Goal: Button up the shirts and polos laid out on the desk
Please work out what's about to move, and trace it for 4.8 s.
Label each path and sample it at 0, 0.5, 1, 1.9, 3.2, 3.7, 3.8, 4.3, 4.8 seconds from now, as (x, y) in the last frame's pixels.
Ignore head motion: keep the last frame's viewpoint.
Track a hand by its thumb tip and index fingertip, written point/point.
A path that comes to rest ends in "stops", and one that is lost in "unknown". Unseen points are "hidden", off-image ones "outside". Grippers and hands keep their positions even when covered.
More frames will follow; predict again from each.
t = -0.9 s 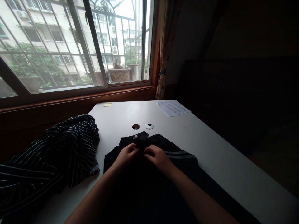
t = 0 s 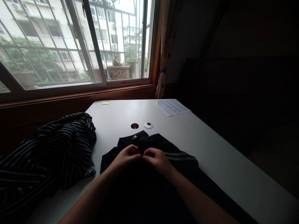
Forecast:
left hand: (142, 156)/(140, 152) (142, 157)/(139, 153) (142, 157)/(142, 153) (142, 158)/(144, 158) (135, 157)/(140, 149) (132, 156)/(138, 151) (133, 156)/(138, 150) (134, 156)/(138, 151) (145, 164)/(144, 162)
right hand: (144, 157)/(144, 158) (144, 156)/(144, 156) (144, 156)/(144, 156) (145, 152)/(147, 149) (156, 146)/(156, 143) (154, 147)/(153, 145) (154, 148)/(153, 145) (152, 160)/(149, 159) (152, 166)/(151, 166)

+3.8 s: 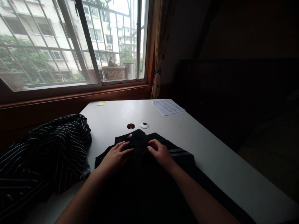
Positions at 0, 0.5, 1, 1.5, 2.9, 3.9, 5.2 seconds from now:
left hand: (129, 156)/(134, 149) (130, 156)/(134, 150) (141, 163)/(140, 162) (141, 163)/(141, 163) (142, 164)/(141, 164) (143, 163)/(141, 164) (133, 156)/(134, 157)
right hand: (149, 147)/(148, 144) (148, 158)/(145, 158) (148, 165)/(146, 164) (145, 166)/(144, 165) (145, 162)/(145, 162) (148, 157)/(140, 147) (151, 152)/(147, 152)

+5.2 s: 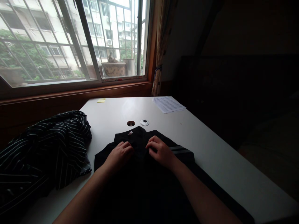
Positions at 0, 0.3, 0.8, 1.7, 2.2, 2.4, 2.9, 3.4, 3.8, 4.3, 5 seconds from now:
left hand: (132, 153)/(133, 154) (131, 153)/(132, 153) (131, 152)/(132, 153) (131, 152)/(134, 153) (138, 164)/(143, 164) (138, 165)/(143, 165) (138, 165)/(144, 166) (138, 165)/(144, 166) (139, 165)/(144, 166) (143, 162)/(144, 159) (142, 159)/(138, 161)
right hand: (151, 149)/(147, 149) (152, 149)/(149, 149) (156, 147)/(154, 148) (156, 144)/(153, 144) (156, 144)/(151, 143) (156, 144)/(151, 144) (156, 144)/(151, 144) (155, 144)/(151, 144) (155, 144)/(150, 144) (153, 144)/(149, 143) (154, 141)/(149, 138)

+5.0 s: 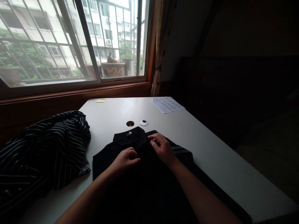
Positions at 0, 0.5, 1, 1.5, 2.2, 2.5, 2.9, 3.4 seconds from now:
black polo shirt with striped sleeve: (142, 181) (142, 181) (143, 182) (145, 182) (150, 182) (153, 177) (154, 176) (157, 184)
left hand: (141, 159)/(137, 161) (138, 156)/(137, 158) (136, 154)/(135, 155) (136, 155)/(138, 155) (137, 176)/(130, 179) (107, 173)/(97, 183) (89, 168)/(86, 173) (137, 196)/(143, 170)
right hand: (153, 141)/(148, 138) (156, 143)/(154, 139) (174, 145)/(167, 138) (164, 145)/(160, 141) (166, 144)/(161, 137) (170, 140)/(166, 134) (171, 140)/(167, 134) (166, 160)/(163, 158)

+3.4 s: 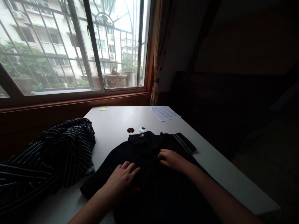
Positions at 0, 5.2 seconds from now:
black polo shirt with striped sleeve: (153, 183) (73, 152)
right hand: (162, 162)/(159, 161) (150, 160)/(147, 158)

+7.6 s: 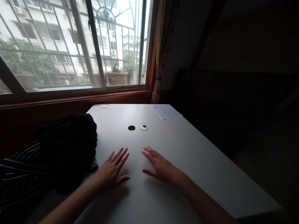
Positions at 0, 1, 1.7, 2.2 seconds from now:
right hand: (145, 171)/(142, 152) (137, 177)/(134, 154) unknown

